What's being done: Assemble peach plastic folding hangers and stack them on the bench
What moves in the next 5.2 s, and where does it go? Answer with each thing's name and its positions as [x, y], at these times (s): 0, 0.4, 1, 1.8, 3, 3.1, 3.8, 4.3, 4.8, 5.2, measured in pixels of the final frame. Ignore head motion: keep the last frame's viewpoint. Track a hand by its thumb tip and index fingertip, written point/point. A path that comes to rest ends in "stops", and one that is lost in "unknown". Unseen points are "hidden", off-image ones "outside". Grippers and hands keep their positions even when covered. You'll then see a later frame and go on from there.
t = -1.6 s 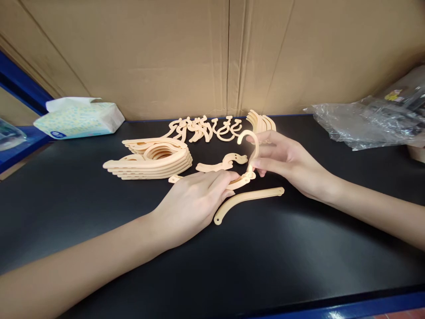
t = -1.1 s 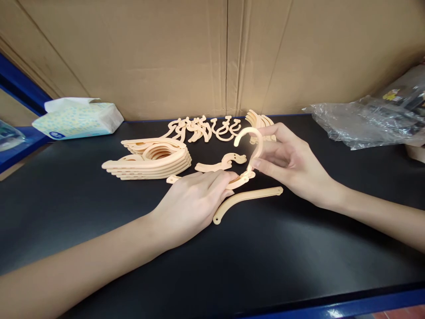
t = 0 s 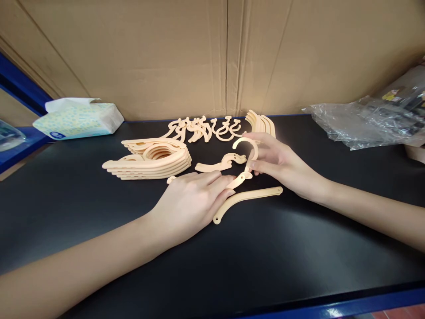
peach plastic hanger hook: [254, 152] [254, 152] [254, 152] [253, 152] [253, 158] [252, 159] [248, 162] [249, 164] [252, 152] [252, 152]
peach curved hanger arm: [214, 188] [214, 188] [214, 188] [214, 189] [209, 189] [207, 192] [206, 198] [213, 202] [210, 194] [213, 194]
left hand: [229, 186]/[230, 184] [231, 187]/[229, 187] [230, 187]/[227, 188] [231, 187]/[227, 186] [233, 195]/[236, 192] [234, 195]/[233, 194] [232, 198]/[229, 202] [244, 206]/[223, 209] [229, 193]/[218, 194] [231, 196]/[222, 196]

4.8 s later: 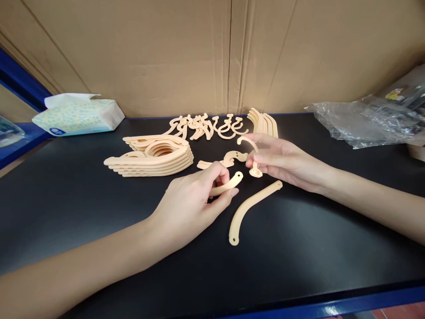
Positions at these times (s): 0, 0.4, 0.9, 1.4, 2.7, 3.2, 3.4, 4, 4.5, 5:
left hand: [232, 190]/[221, 191] [234, 193]/[225, 193] [234, 194]/[229, 191] [234, 196]/[233, 193] [233, 192]/[231, 195] stops
right hand: [251, 157]/[240, 138] [249, 160]/[243, 140] [250, 161]/[242, 142] [250, 165]/[243, 144] [249, 165]/[246, 141] [248, 168]/[251, 140] [248, 168]/[251, 139] [247, 169]/[244, 143] [247, 171]/[241, 147] [248, 174]/[246, 148]

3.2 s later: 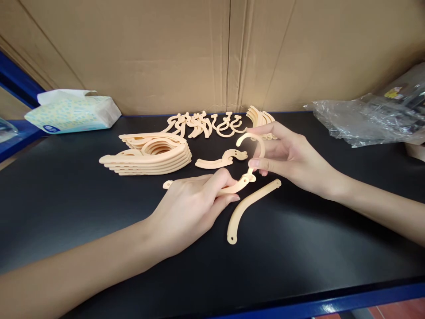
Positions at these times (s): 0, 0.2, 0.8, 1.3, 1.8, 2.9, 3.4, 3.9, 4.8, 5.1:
peach plastic hanger hook: [261, 148] [262, 148] [258, 151] [256, 154] [257, 155] [247, 158] [234, 151] [233, 150] [235, 158] [234, 155]
peach curved hanger arm: [212, 191] [213, 191] [213, 191] [212, 191] [212, 192] [201, 201] [195, 204] [192, 205] stops
peach curved hanger arm: [248, 201] [248, 201] [248, 201] [248, 201] [248, 201] [248, 201] [244, 205] [254, 201] [266, 186] [266, 185]
left hand: [232, 192]/[230, 194] [233, 192]/[230, 195] [235, 192]/[231, 196] [232, 192]/[229, 194] [232, 193]/[229, 195] [241, 187]/[235, 198] [232, 179]/[232, 184] [232, 173]/[231, 184] [236, 177]/[231, 195] [235, 176]/[238, 185]
right hand: [246, 166]/[250, 138] [247, 166]/[250, 137] [245, 167]/[242, 141] [245, 169]/[240, 146] [246, 173]/[244, 146] [254, 164]/[254, 134] [245, 225]/[240, 213] [249, 197]/[244, 205] [242, 196]/[250, 189] [243, 194]/[249, 186]

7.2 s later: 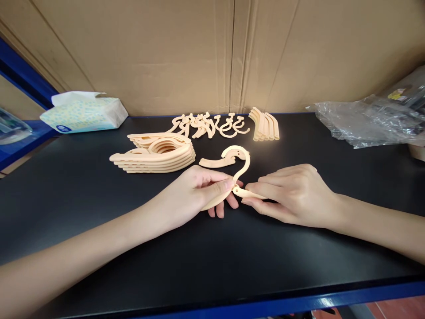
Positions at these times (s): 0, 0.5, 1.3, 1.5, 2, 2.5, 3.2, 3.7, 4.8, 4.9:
peach plastic hanger hook: [246, 159] [248, 160] [255, 169] [254, 170] [251, 174] [241, 168] [241, 175] [240, 180] stops
peach curved hanger arm: [205, 206] [207, 206] [205, 202] [206, 201] [206, 200] [232, 214] [240, 209] [240, 204] [239, 196] [239, 195]
peach curved hanger arm: [269, 192] [267, 192] [265, 169] [262, 169] [254, 165] [249, 167] [248, 169] [244, 173] stops
left hand: [238, 182]/[241, 208] [241, 184]/[237, 211] [241, 201]/[230, 210] [242, 202]/[230, 211] [245, 205]/[227, 207] [249, 219]/[232, 214] [243, 211]/[242, 212] [241, 204]/[235, 203] [240, 197]/[231, 194] [240, 198]/[233, 191]
right hand: [248, 197]/[254, 196] [248, 197]/[255, 196] [244, 202]/[254, 162] [244, 203]/[250, 161] [251, 185]/[247, 180] [262, 184]/[250, 189] [263, 181]/[244, 188] [259, 177]/[247, 175] [259, 175]/[251, 179] [261, 178]/[252, 183]

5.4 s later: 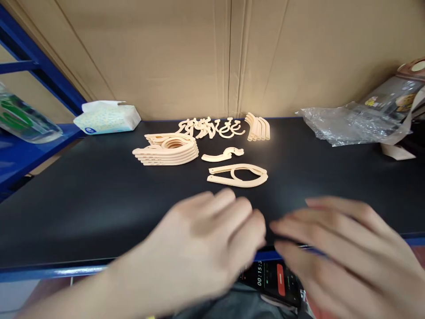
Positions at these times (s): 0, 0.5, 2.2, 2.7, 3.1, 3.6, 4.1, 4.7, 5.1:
peach curved hanger arm: [236, 183] [236, 183] [236, 183] [236, 183] [236, 183] [236, 183] [236, 183] [235, 185] [241, 196]
short peach hanger end piece: [216, 158] [216, 158] [216, 158] [216, 158] [216, 156] [219, 155] [221, 156] [217, 163] [218, 169]
right hand: [298, 258]/[275, 252] [294, 271]/[281, 259] unknown

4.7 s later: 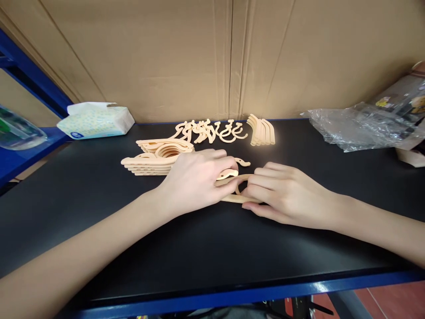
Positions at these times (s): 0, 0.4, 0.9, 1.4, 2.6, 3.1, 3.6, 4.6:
peach plastic hanger hook: [239, 183] [238, 189] [239, 178] [240, 164] [248, 162] [255, 146] stops
peach curved hanger arm: [240, 199] [248, 213] [248, 204] [251, 192] [255, 187] [258, 173] [262, 167] [264, 172]
peach curved hanger arm: [245, 177] [250, 179] [248, 173] [254, 154] [257, 154] [258, 142] stops
short peach hanger end piece: [220, 175] [220, 182] [218, 178] [214, 167] [215, 169] [214, 165] [219, 169] [222, 175]
left hand: [235, 176]/[232, 174] [236, 182]/[234, 179] [236, 175]/[232, 176] [241, 168]/[233, 169] [230, 162]/[231, 159] [235, 164]/[226, 147] [231, 167]/[222, 179] [239, 180]/[224, 180]
right hand: [245, 201]/[252, 201] [256, 208]/[256, 216] [258, 201]/[261, 212] [257, 197]/[253, 204] [249, 192]/[240, 188] [249, 178]/[245, 177] [251, 174]/[245, 173] [252, 179]/[247, 177]

